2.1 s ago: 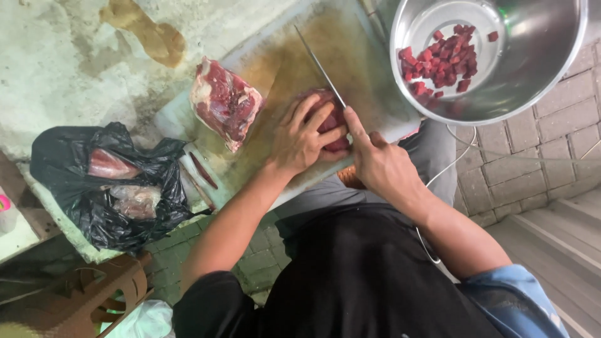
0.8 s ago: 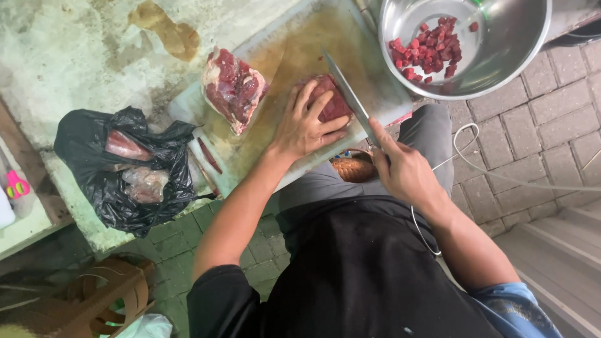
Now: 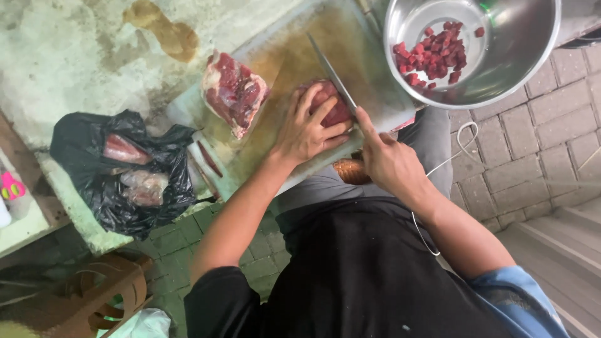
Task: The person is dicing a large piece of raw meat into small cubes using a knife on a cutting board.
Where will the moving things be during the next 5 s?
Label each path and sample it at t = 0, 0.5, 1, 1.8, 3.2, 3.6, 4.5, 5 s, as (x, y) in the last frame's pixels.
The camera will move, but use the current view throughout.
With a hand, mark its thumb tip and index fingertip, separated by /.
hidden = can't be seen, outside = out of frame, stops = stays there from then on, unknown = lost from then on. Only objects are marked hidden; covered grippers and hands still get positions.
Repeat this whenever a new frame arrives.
kitchen knife: (345, 94) (354, 107) (360, 130) (341, 99) (324, 89) (326, 90) (322, 94) (339, 107)
left hand: (351, 140)/(347, 126) (349, 142)/(345, 125) (351, 136)/(345, 121) (346, 129)/(341, 117) (342, 139)/(332, 123) (343, 136)/(332, 121) (340, 142)/(333, 123) (336, 144)/(328, 123)
right hand: (370, 146)/(359, 111) (379, 153)/(368, 118) (385, 171)/(370, 138) (362, 148)/(352, 116) (353, 139)/(336, 102) (355, 143)/(339, 107) (347, 144)/(333, 104) (363, 160)/(353, 116)

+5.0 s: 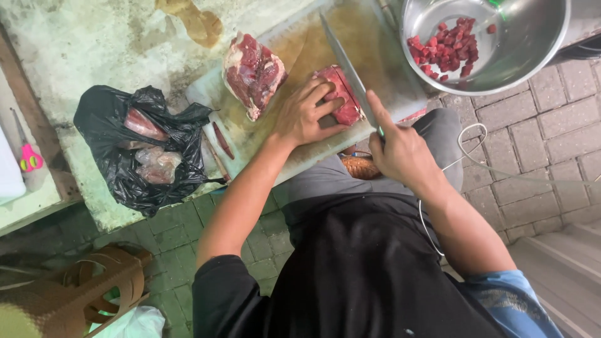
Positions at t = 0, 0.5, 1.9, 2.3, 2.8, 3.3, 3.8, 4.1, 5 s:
kitchen knife: (355, 83) (364, 112) (332, 72) (346, 94) (350, 104) (340, 92) (328, 75) (342, 98) (348, 108)
right hand: (376, 137)/(368, 92) (388, 158)/(375, 121) (361, 127)/(347, 80) (374, 145)/(358, 100) (377, 152)/(358, 109) (365, 142)/(345, 99) (357, 132)/(339, 88) (360, 154)/(351, 109) (378, 158)/(359, 113)

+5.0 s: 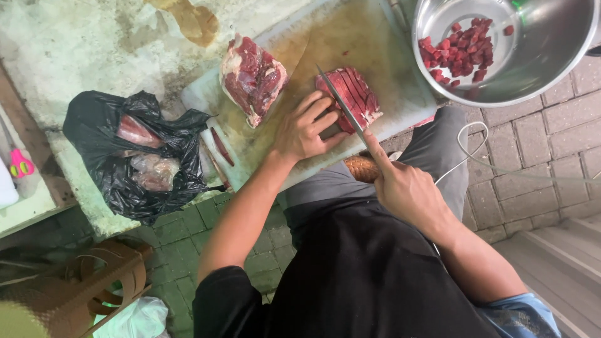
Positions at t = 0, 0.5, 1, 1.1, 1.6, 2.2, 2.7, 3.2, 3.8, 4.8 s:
kitchen knife: (356, 125) (335, 90) (345, 111) (342, 113) (372, 80) (414, 135) (406, 128) (407, 132) (348, 146) (356, 130)
lean red slab of meat: (347, 100) (344, 87) (341, 89) (343, 95) (341, 106) (352, 109) (351, 104) (312, 125) (291, 132) (285, 131)
bunch of meat strips: hidden hidden hidden hidden hidden hidden hidden (343, 98) (343, 98) (357, 94)
left hand: (350, 130)/(341, 114) (349, 123)/(338, 110) (349, 125)/(336, 111) (349, 127)/(335, 115) (348, 137)/(339, 118) (336, 128)/(358, 104) (335, 128)/(352, 106) (308, 142)/(319, 124) (312, 154)/(299, 143) (299, 156)/(294, 150)
right hand: (386, 178)/(367, 131) (367, 150)/(347, 102) (368, 167)/(353, 122) (368, 163)/(349, 122) (390, 158)/(389, 102) (419, 187)/(430, 136) (412, 185)/(422, 135) (414, 188)/(423, 139) (380, 194)/(364, 155) (377, 177)/(368, 133)

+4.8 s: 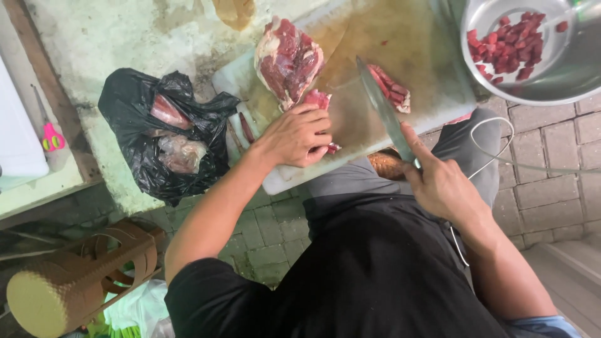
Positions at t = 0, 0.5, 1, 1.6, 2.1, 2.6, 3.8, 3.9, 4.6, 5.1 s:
kitchen knife: (392, 122) (439, 121) (439, 126) (427, 121) (423, 125) (412, 106) (415, 125) (417, 127) (394, 70) (414, 105)
bunch of meat strips: (388, 88) (380, 90) (371, 99) (371, 108) (374, 113) (375, 112) (369, 109) (369, 110) (373, 106) (371, 102)
left hand: (326, 147)/(322, 142) (376, 129)/(385, 102) (398, 112)/(396, 95) (412, 110)/(401, 95) (403, 108)/(403, 103) (402, 100)/(401, 96) (396, 107)/(398, 102) (396, 105)/(398, 101) stops
right hand: (410, 172)/(404, 126) (446, 179)/(453, 133) (446, 180)/(453, 135) (442, 177)/(441, 137) (440, 177)/(436, 140) (435, 153)/(425, 116) (441, 182)/(432, 141) (442, 184)/(433, 144) (421, 126)/(412, 85) (438, 158)/(429, 113)

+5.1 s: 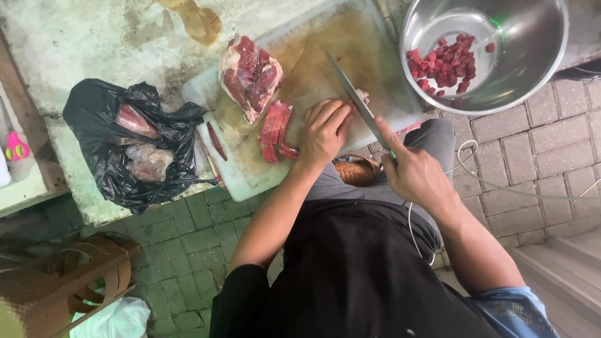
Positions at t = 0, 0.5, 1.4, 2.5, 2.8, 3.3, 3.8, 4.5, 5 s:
kitchen knife: (365, 113) (369, 124) (358, 107) (340, 93) (366, 86) (368, 121) (368, 123) (359, 85) (364, 124)
right hand: (388, 161)/(379, 119) (394, 176)/(383, 132) (382, 153)/(372, 109) (370, 139)/(356, 100) (387, 142)/(381, 97) (394, 170)/(383, 128) (400, 168)/(381, 128) (380, 139)/(374, 91) (391, 172)/(379, 133)

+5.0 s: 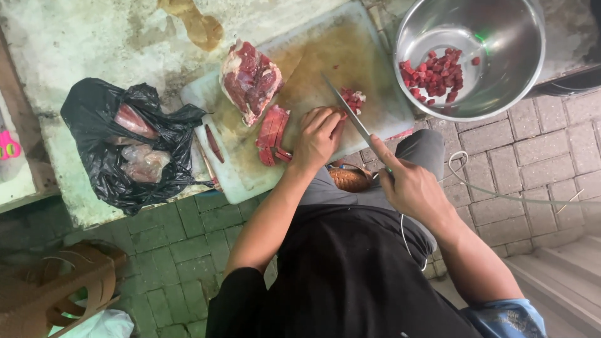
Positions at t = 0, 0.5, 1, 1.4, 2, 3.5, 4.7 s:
kitchen knife: (361, 128) (360, 127) (338, 93) (362, 109) (359, 128) (360, 130) (353, 123)
left hand: (344, 118)/(344, 116) (343, 117)/(343, 112) (346, 121)/(346, 119) (345, 117)/(343, 109) (339, 113)/(339, 113) (336, 113)/(336, 114) (332, 116)/(332, 118)
right hand: (386, 174)/(375, 137) (386, 168)/(370, 131) (361, 139)/(348, 100) (382, 160)/(375, 117) (388, 175)/(371, 135) (390, 177)/(375, 138) (383, 171)/(369, 132)

